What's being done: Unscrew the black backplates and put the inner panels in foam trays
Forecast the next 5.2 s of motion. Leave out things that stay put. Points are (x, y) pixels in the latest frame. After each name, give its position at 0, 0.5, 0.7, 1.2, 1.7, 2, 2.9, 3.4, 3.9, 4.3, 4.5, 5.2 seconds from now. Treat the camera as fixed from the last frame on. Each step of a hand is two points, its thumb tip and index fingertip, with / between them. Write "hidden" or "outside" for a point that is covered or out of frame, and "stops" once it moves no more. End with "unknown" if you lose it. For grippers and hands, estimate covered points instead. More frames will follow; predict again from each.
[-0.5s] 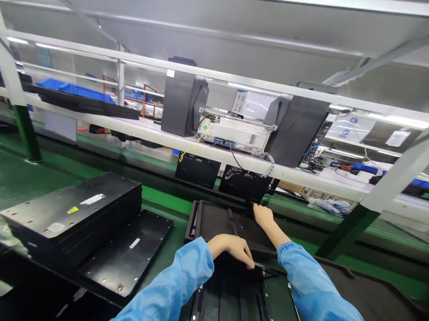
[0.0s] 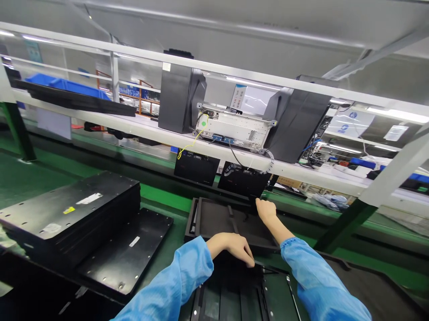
black backplate fixture: (231, 291) (230, 290) (232, 292) (234, 296) (236, 300) (234, 307) (233, 302) (199, 296) outside outside hidden outside
display panel with silver back: (253, 214) (247, 219) (248, 221) (245, 223) stops
left hand: (251, 269)/(251, 266) (251, 270)/(251, 266) (252, 272)/(252, 267) (252, 290)/(252, 283) outside outside outside outside/(184, 300) outside outside outside outside
right hand: (253, 209)/(257, 205) (240, 217)/(244, 212) (238, 215)/(241, 213) (270, 246)/(268, 250) (272, 310)/(266, 290) (273, 319)/(266, 297) (290, 313)/(296, 301) unknown

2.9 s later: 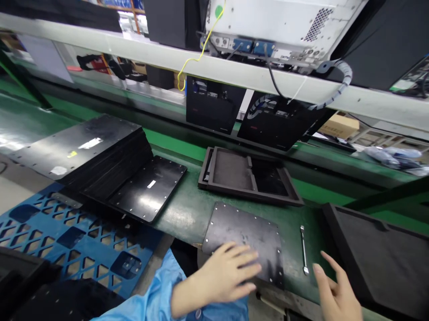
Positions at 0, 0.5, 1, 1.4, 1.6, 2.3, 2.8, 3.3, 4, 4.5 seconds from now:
black backplate fixture: (244, 243) (212, 233) (114, 302) outside outside outside (52, 315) (50, 317) outside outside
black backplate fixture with white label: (149, 187) (149, 187) (149, 187) (149, 187) (149, 187) (149, 187) (149, 187) (149, 187) (147, 182) (149, 226)
left hand: (248, 280)/(254, 262) (204, 256)/(198, 233) outside outside outside outside (61, 266)/(31, 273) (49, 279)/(29, 283) (152, 219)/(145, 193) (135, 262)/(148, 242)

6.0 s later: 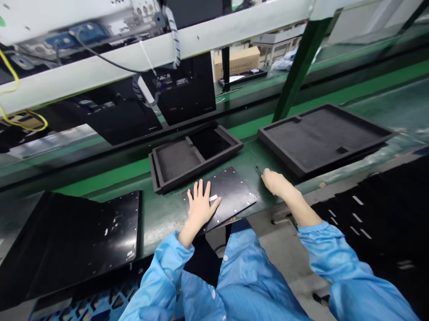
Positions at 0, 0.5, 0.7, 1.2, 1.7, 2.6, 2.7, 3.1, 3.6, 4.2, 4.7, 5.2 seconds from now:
black backplate fixture with white label: (220, 198) (218, 199) (219, 197) (219, 199) (219, 199) (220, 198) (220, 198) (218, 195) (212, 190) (215, 186) (222, 195) (224, 193)
display panel with silver back: hidden hidden hidden hidden hidden hidden hidden (210, 203) (207, 197) (208, 196) (264, 155) (211, 136)
small metal wrench: (261, 176) (238, 233) (240, 226) (249, 226) (248, 224) (245, 218) (245, 218) (268, 191) (261, 179) stops
left hand: (218, 198)/(209, 183) (222, 183)/(214, 175) (223, 183)/(215, 175) (223, 184)/(216, 177) (223, 184)/(216, 177) (227, 222)/(236, 203) (225, 221)/(235, 201) (209, 186)/(222, 176) (204, 172)/(216, 164) (202, 164)/(211, 159) (233, 211)/(237, 202) (230, 215)/(228, 210)
right hand: (263, 178)/(265, 181) (244, 238)/(238, 238) (240, 229)/(235, 228) (251, 232)/(246, 231) (249, 226)/(244, 224) unknown

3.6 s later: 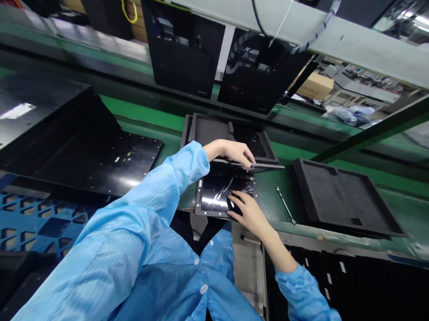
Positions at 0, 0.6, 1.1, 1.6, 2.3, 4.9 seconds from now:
black backplate fixture with white label: (228, 185) (234, 182) (235, 194) (233, 197) (230, 192) (112, 234)
display panel with silver back: (227, 189) (234, 190) (304, 188) (258, 138) (250, 141) (250, 141)
left hand: (245, 168)/(255, 167) (246, 159)/(253, 160) (242, 214)/(249, 209) (232, 215)/(234, 210) (208, 208)/(205, 188) (127, 240)/(129, 236)
right hand: (229, 210)/(227, 196) (258, 196)/(246, 192) (311, 191)/(310, 191) (268, 121)/(269, 126) (259, 190)/(262, 190) (171, 223)/(175, 214)

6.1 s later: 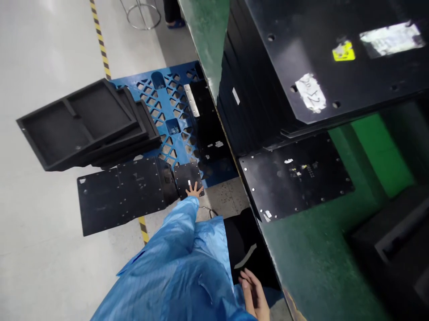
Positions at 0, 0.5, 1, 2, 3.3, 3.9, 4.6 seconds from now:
black backplate fixture with worn stickers: (296, 175) (296, 175) (296, 175) (241, 219) (309, 320) outside outside
left hand: (204, 192)/(204, 187) (202, 186)/(200, 182) (209, 191)/(208, 190) (230, 244)/(256, 255) outside outside outside
right hand: (245, 282)/(245, 272) (242, 279)/(241, 271) (236, 277)/(235, 266) outside outside outside outside

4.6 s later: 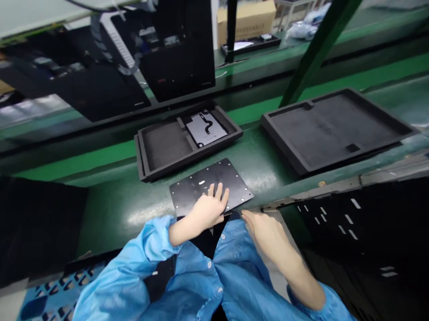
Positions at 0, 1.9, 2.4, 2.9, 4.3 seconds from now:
black backplate fixture with worn stickers: (210, 190) (217, 182) (220, 185) (220, 181) (221, 190)
display panel with silver back: hidden hidden (180, 115) (181, 118) (152, 146)
small metal wrench: (240, 214) hidden (237, 192) stops
left hand: (220, 216)/(229, 192) (192, 148)/(202, 144) (208, 177)/(215, 169) (214, 184)/(217, 178) (224, 216)/(228, 202)

